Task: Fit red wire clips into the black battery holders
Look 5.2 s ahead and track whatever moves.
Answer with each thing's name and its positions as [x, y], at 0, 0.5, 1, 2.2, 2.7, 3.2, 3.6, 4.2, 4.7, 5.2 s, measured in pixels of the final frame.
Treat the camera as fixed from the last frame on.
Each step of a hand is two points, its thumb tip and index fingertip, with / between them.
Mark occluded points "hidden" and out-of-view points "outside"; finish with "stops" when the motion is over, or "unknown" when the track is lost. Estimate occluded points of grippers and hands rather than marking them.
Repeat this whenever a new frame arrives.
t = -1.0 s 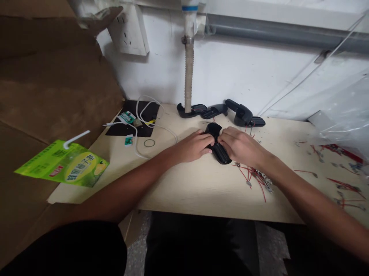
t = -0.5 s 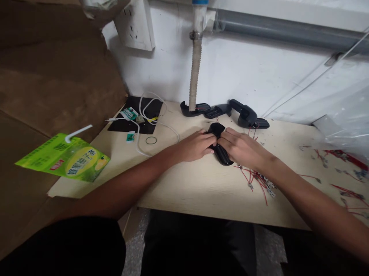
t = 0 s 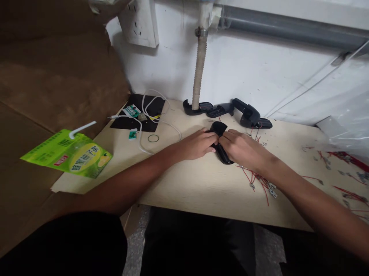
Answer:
black battery holder: [221, 143] [221, 142] [222, 144] [221, 146] [223, 144] [225, 142] [225, 141] [226, 138] stops
left hand: [215, 148]/[215, 146] [214, 149]/[215, 147] [214, 149]/[215, 147] [216, 149]/[215, 148] [217, 151]/[215, 150] [220, 148]/[218, 148] [220, 147]/[217, 146] [223, 143]/[221, 142] stops
right hand: [229, 144]/[222, 147] [225, 146]/[220, 143] [225, 141]/[222, 144] [228, 144]/[222, 150] [219, 145]/[225, 144] [221, 142]/[232, 133] [222, 140]/[232, 134] [224, 140]/[226, 130] [228, 144]/[226, 128] [233, 138]/[233, 131]

